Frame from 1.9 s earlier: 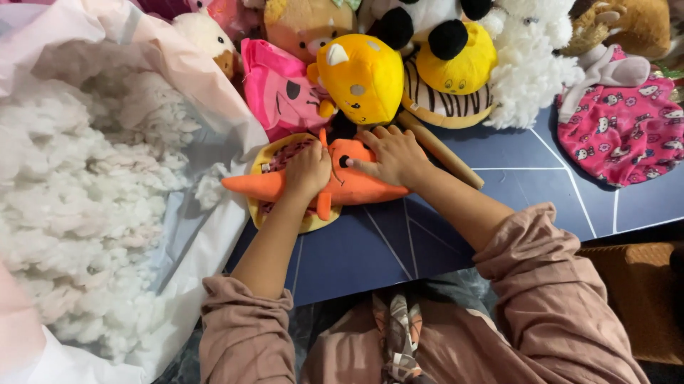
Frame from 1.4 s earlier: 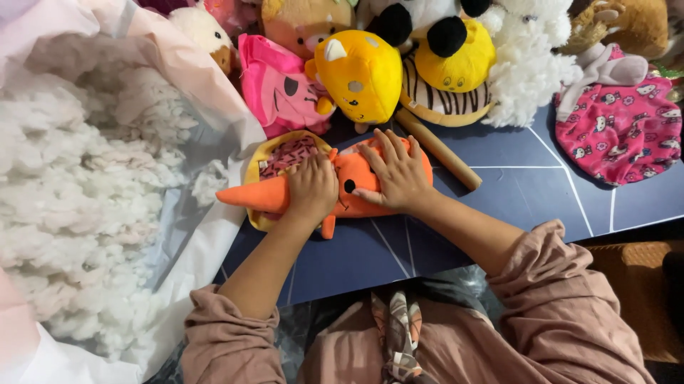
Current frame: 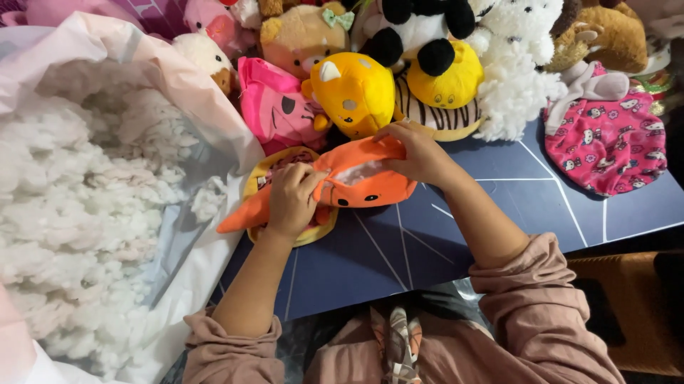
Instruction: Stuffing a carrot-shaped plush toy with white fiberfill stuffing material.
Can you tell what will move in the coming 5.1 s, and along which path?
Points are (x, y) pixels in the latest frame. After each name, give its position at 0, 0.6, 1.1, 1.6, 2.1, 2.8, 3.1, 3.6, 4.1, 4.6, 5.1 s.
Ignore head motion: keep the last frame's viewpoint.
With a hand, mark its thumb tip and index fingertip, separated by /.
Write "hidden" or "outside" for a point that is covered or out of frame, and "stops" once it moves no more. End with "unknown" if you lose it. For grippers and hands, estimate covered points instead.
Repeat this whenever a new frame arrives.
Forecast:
orange carrot plush toy: (329, 186) (331, 186) (336, 185) (334, 186) (337, 185) (319, 176) (327, 180) stops
left hand: (321, 179)/(323, 177) (335, 184)/(331, 182) (341, 186)/(335, 186) (335, 185)/(336, 184) (338, 186)/(334, 185) (322, 181)/(319, 175) (340, 189)/(336, 185) (338, 187)/(334, 182) (341, 190)/(337, 187) (336, 188)/(335, 184) (338, 184)/(333, 182)
right hand: (384, 165)/(375, 137) (383, 167)/(390, 126) (387, 170)/(383, 126) (364, 182)/(358, 142) (356, 165)/(349, 155) (371, 166)/(384, 108) (389, 159)/(392, 129) (362, 186)/(372, 114) (374, 168)/(374, 122) (376, 169)/(377, 127) (358, 183)/(369, 119)

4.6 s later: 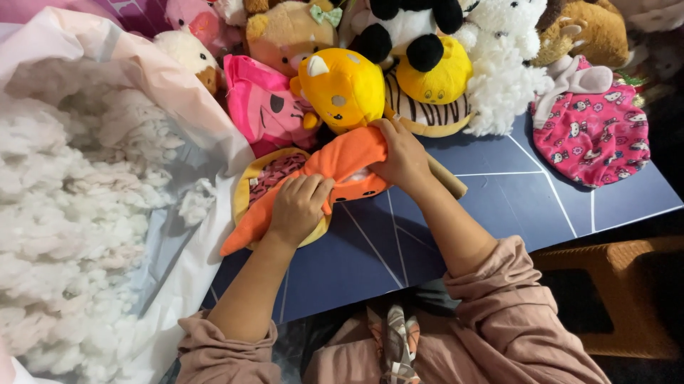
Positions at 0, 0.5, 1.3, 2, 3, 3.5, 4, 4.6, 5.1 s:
left hand: (330, 187)/(329, 184) (332, 184)/(327, 182) (328, 182)/(323, 179) (319, 177)/(316, 173) (301, 174)/(306, 167) (323, 179)/(314, 159) (326, 181)/(318, 186) (306, 180)/(326, 165) (308, 179)/(328, 163)
right hand: (370, 167)/(370, 125) (352, 182)/(361, 116) (386, 152)/(388, 116) (392, 151)/(388, 134) (363, 148)/(370, 147) (345, 170)/(356, 156) (354, 162)/(376, 161) (480, 73)/(492, 58) (465, 93)/(474, 64)

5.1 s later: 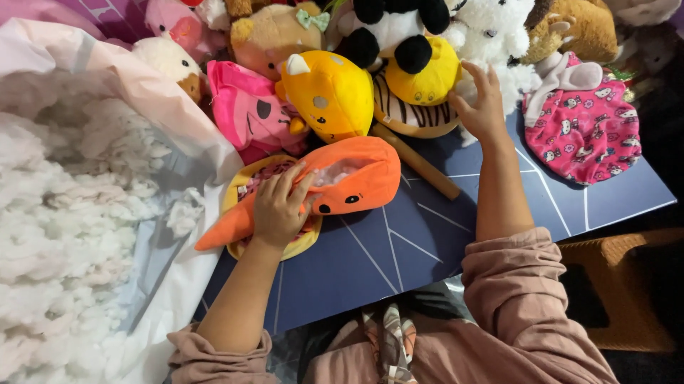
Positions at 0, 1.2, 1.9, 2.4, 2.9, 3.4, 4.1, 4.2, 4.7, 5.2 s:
tuft of white fiberfill: hidden (370, 127) (339, 183) (333, 179) (336, 181) (337, 177) (331, 184) (333, 183) (341, 171) (336, 165)
left hand: (294, 187)/(314, 171) (323, 195)/(323, 172) (325, 198)/(312, 175) (327, 199)/(315, 171) (312, 182)/(320, 168) (328, 195)/(328, 182) (315, 189)/(335, 174) (318, 193)/(335, 177) (329, 190)/(325, 173) (324, 191)/(325, 177)
right hand: (451, 94)/(460, 65) (361, 164)/(361, 113) (353, 185)/(324, 180) (343, 179)/(330, 175) (350, 184)/(338, 175) (354, 173)/(352, 171) (346, 186)/(344, 188) (347, 186)/(350, 186) (350, 181)/(354, 163) (344, 174)/(341, 169)

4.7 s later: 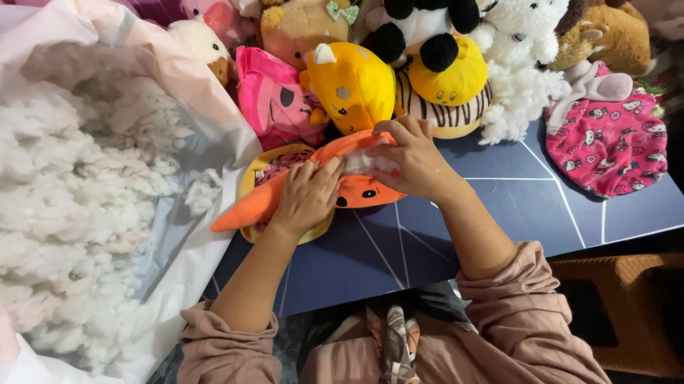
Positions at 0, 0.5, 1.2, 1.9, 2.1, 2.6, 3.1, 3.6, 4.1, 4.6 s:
orange carrot plush toy: (327, 180) (327, 182) (326, 182) (325, 187) (325, 191) stops
left hand: (347, 181)/(344, 164) (342, 181)/(344, 168) (340, 187)/(348, 161) (354, 182)/(347, 148) (355, 189)/(348, 156) (350, 178)/(351, 147) (344, 182)/(348, 162) (343, 178)/(346, 166) (359, 177)/(358, 141) (349, 176)/(357, 146)
right hand: (368, 174)/(373, 156) (363, 166)/(361, 161) (380, 166)/(382, 166) (358, 176)/(380, 160) (359, 181)/(374, 116) (372, 177)/(371, 141) (379, 185)/(380, 140) (377, 181)/(368, 140) (386, 171)/(376, 140) (377, 176)/(373, 130)

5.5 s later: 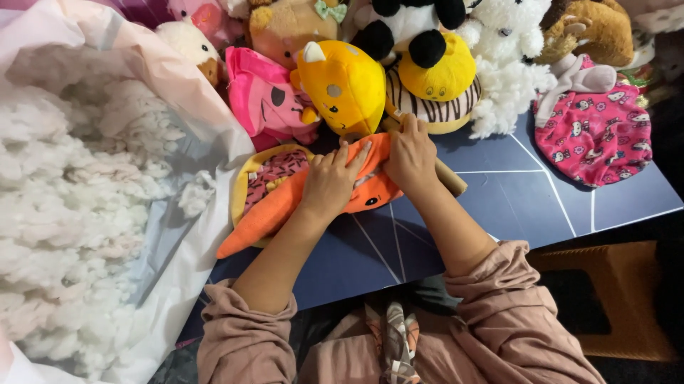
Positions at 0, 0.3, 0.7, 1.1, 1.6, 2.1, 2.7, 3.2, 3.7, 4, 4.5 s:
left hand: (349, 166)/(368, 143) (369, 171)/(365, 141) (357, 160)/(362, 132) (368, 171)/(371, 145) (311, 144)/(325, 129) (309, 148)/(321, 137) (330, 160)/(341, 141) (332, 166)/(348, 134) (354, 176)/(343, 146) (354, 159)/(338, 163) (345, 142)/(335, 150)
right hand: (395, 160)/(397, 146) (396, 153)/(386, 136) (394, 155)/(388, 127) (396, 153)/(391, 138) (404, 195)/(384, 108) (355, 191)/(361, 125) (367, 183)/(366, 112) (382, 162)/(368, 121) (357, 170)/(359, 156) (358, 153)/(362, 142) (353, 141)/(354, 139)

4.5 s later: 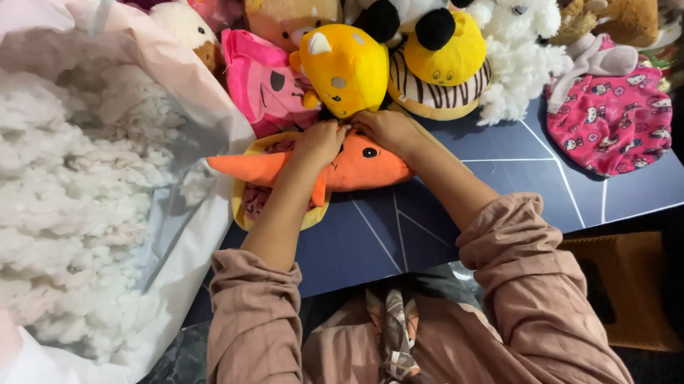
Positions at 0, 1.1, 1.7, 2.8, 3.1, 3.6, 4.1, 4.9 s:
orange carrot plush toy: (326, 166) (338, 185) (345, 193) (357, 195) (350, 195) (348, 196) (348, 196) (341, 196)
left hand: (345, 127)/(335, 135) (311, 164)/(300, 178) (318, 188)/(300, 172) (339, 222)/(319, 188) (330, 221)/(323, 190) (365, 207)/(361, 179) (356, 195)/(351, 194) (301, 231)/(282, 197)
right hand: (353, 126)/(354, 124) (371, 144)/(384, 158) (375, 176)/(378, 155) (398, 241)/(403, 221) (398, 222)/(395, 154) (393, 225)/(396, 161) (389, 226)/(387, 171) (398, 226)/(399, 158)

